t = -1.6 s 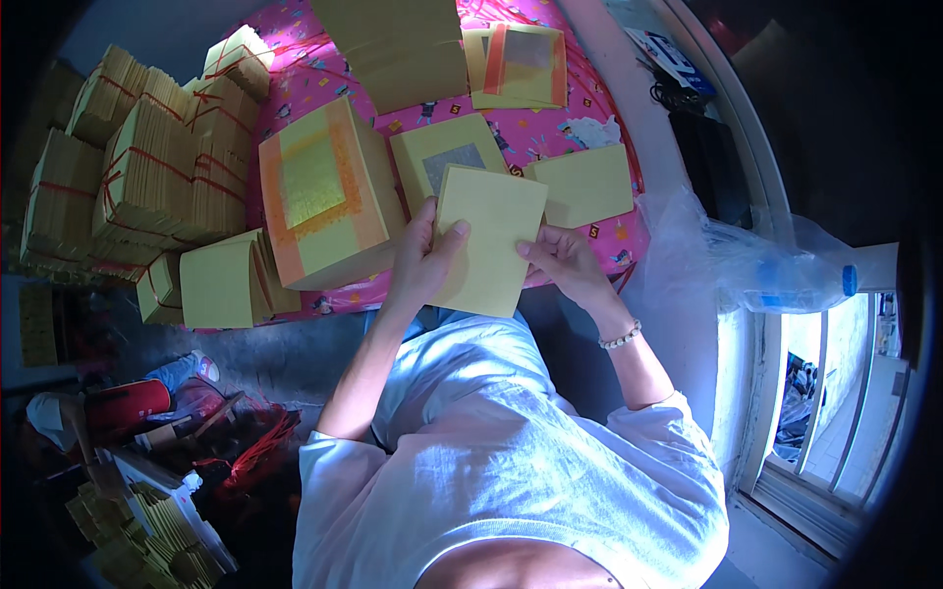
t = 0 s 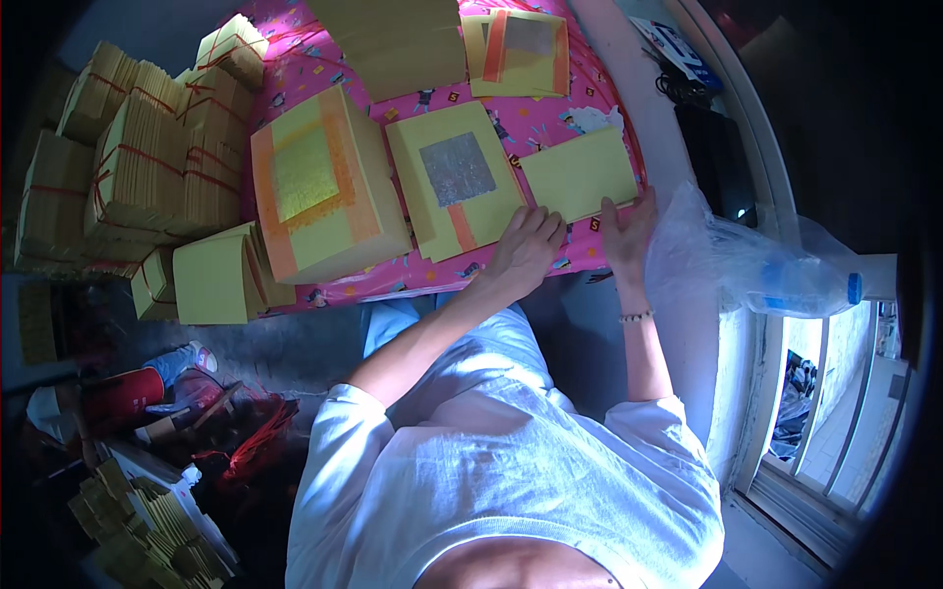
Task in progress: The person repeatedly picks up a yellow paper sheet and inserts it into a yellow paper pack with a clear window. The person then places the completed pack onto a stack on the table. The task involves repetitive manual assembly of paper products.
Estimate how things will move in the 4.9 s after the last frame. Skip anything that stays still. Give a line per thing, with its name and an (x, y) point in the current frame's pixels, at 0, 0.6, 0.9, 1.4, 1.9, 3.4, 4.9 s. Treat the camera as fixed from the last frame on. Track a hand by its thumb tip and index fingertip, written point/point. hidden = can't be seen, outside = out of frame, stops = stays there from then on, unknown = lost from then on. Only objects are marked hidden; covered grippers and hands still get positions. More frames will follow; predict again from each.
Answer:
yellow paper sheet with silver foil square: (457, 177) (457, 177) (457, 177) (457, 177) (434, 178) (436, 178) (415, 140)
left hand: (544, 253)/(560, 220) (516, 269)/(534, 240) (454, 273)/(457, 248) (423, 275)/(417, 247) (424, 273)/(415, 249) (421, 250)/(420, 241) (434, 227)/(419, 195)
right hand: (607, 198)/(638, 180) (580, 208)/(585, 187) (521, 234)/(515, 205) (486, 246)/(475, 216) (484, 235)/(482, 225) (480, 230)/(479, 225) (544, 120)/(533, 101)

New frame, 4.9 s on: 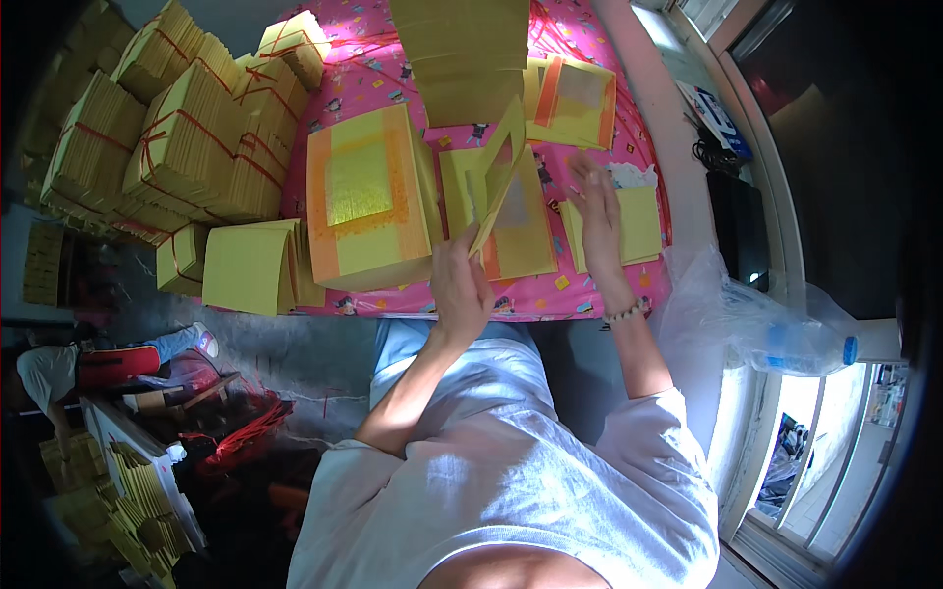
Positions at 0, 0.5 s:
yellow paper sheet with silver foil square: (497, 177) (532, 215)
left hand: (476, 257)/(470, 224) (474, 280)/(472, 260)
right hand: (592, 174)/(583, 154) (569, 131)/(531, 136)

